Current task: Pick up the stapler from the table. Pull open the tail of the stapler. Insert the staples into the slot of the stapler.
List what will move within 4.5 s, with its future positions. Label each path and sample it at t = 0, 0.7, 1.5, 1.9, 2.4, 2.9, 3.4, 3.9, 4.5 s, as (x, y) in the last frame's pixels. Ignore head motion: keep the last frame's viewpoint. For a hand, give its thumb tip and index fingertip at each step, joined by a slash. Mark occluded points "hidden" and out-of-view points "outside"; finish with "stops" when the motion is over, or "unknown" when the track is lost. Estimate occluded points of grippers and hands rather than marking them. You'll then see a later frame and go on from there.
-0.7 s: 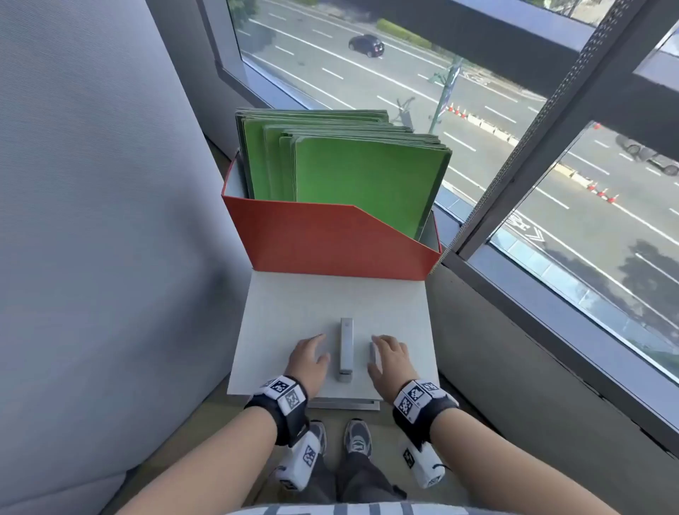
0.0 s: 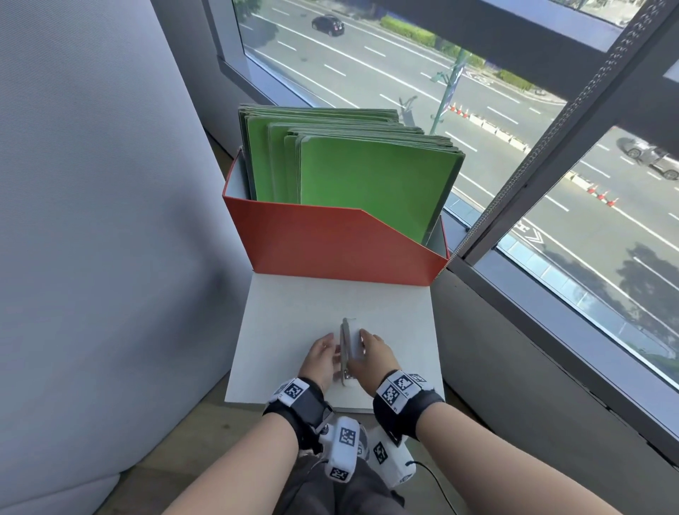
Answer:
grey stapler: (348, 349) (346, 349) (353, 338) (354, 341) (342, 330) (342, 329) (348, 326) stops
strip of staples: (376, 360) (376, 360) (376, 360) (376, 360) (376, 360) (378, 359) (348, 320) stops
left hand: (333, 343)/(342, 336) (338, 338)/(351, 332) (340, 346)/(358, 343) (343, 350)/(359, 338) (331, 344)/(339, 325) (333, 343)/(341, 324) (339, 339)/(348, 322) stops
right hand: (354, 355)/(355, 345) (344, 347)/(353, 338) (359, 260)/(370, 278) (361, 269)/(367, 279) (371, 363)/(374, 340) (381, 365)/(381, 356) (352, 312)/(356, 307) (355, 310)/(356, 305) (356, 316)/(354, 310)

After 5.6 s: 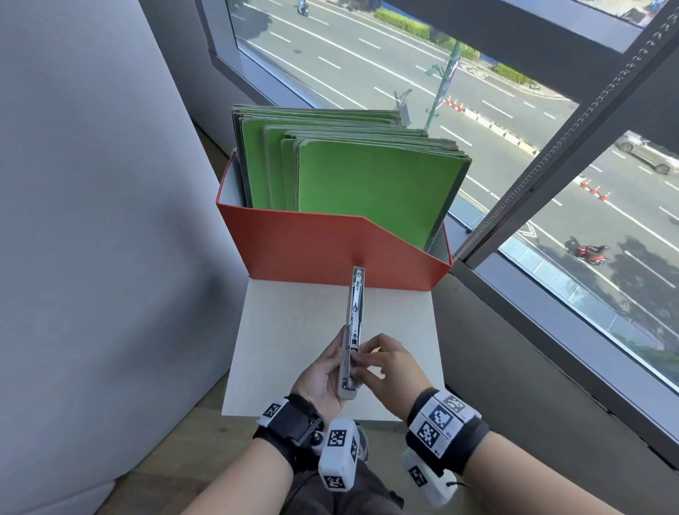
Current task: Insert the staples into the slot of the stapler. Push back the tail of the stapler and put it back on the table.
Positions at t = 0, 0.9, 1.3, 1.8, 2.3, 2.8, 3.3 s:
grey stapler: (352, 336) (352, 338) (350, 351) (350, 349) (356, 352) (368, 337) (404, 320)
left hand: (343, 351)/(350, 330) (346, 357)/(354, 337) (347, 341)/(357, 331) (353, 329)/(362, 334) (360, 343)/(366, 343) (374, 328)/(379, 330) (414, 320)/(406, 323)
right hand: (354, 365)/(349, 357) (357, 275)/(356, 271) (351, 309)/(349, 298) (354, 361)/(356, 352) (355, 372)/(354, 375) (364, 360)/(364, 346) (407, 340)/(398, 334)

